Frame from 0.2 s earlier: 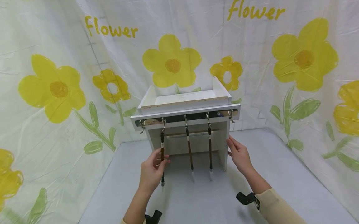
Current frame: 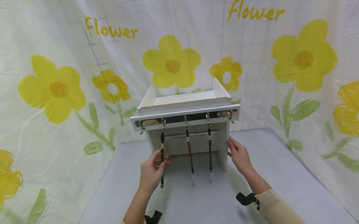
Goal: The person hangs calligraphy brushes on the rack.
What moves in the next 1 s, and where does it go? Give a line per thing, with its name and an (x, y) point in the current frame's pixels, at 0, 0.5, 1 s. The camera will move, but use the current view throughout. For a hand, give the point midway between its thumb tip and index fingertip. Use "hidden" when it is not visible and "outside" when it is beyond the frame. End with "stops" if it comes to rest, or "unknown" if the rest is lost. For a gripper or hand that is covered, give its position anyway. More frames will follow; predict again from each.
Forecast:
brown calligraphy brush with white tip: (163, 162) (165, 160) (168, 155)

